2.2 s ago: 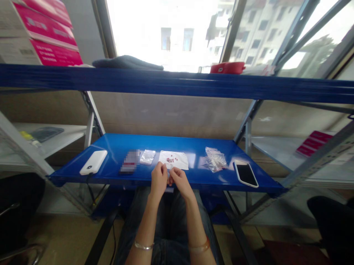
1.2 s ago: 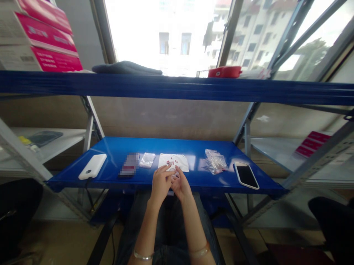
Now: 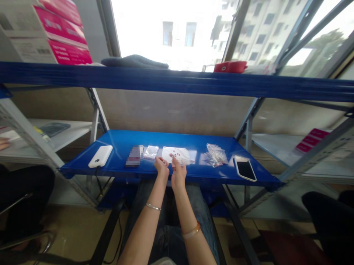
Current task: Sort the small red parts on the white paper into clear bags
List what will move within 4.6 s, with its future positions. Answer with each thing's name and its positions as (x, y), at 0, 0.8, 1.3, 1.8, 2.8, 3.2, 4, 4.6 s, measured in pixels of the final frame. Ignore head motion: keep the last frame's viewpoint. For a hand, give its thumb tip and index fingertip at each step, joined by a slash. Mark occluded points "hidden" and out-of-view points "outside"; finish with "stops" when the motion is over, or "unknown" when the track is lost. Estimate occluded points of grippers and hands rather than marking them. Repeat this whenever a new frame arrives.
small clear zip bag: (180, 161) (193, 164) (194, 165) (194, 166) (198, 169) (198, 165) (182, 156) (181, 155)
bunch of small red parts: hidden hidden (167, 148) (167, 157) stops
left hand: (159, 155)/(163, 158) (163, 145)/(167, 150) (163, 145)/(168, 148) (178, 168)/(178, 167) (178, 162)/(179, 162) (172, 158)/(173, 156) (174, 161)/(174, 165) (172, 159)/(172, 163)
right hand: (174, 158)/(179, 155) (184, 160)/(188, 160) (186, 159)/(189, 161) (185, 159)/(190, 161) (190, 162)/(197, 164) (191, 163)/(192, 161) (182, 162)/(181, 163) (182, 164)/(181, 167)

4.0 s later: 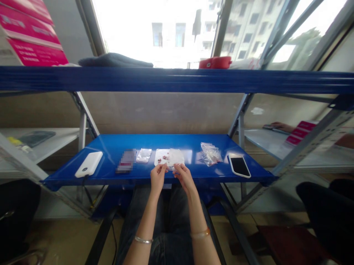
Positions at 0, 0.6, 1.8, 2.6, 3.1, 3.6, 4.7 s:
small clear zip bag: (175, 158) (173, 157) (172, 157) (170, 157) (169, 158) (156, 157) (142, 156)
left hand: (167, 163)/(168, 167) (165, 162)/(165, 166) (170, 167)/(171, 168) (169, 166)/(169, 166) (169, 167)/(169, 162) (154, 161)/(152, 155) (141, 166)/(145, 161)
right hand: (175, 164)/(174, 165) (175, 167)/(175, 169) (173, 166)/(171, 168) (172, 169)/(172, 170) (168, 170)/(167, 172) (160, 162)/(159, 160) (147, 165)/(144, 165)

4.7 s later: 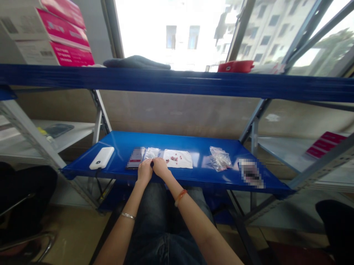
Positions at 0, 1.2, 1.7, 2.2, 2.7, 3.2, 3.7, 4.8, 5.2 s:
small clear zip bag: hidden (211, 167) (188, 174) (184, 170) (182, 178) (179, 180) (179, 180) (178, 175) (177, 168)
left hand: (149, 164)/(153, 160) (172, 162)/(174, 156) (182, 166)/(183, 165) (180, 168)/(182, 164) (185, 174)/(181, 177) (179, 171)/(178, 178) (178, 169)/(176, 177) (174, 169)/(181, 167) (175, 170)/(178, 161)
right hand: (154, 165)/(152, 164) (208, 169)/(210, 168) (191, 166)/(188, 170) (186, 163)/(182, 168) (183, 169)/(182, 176) (182, 169)/(180, 177) (178, 169)/(180, 175) (179, 169)/(179, 175) (178, 165)/(178, 169)

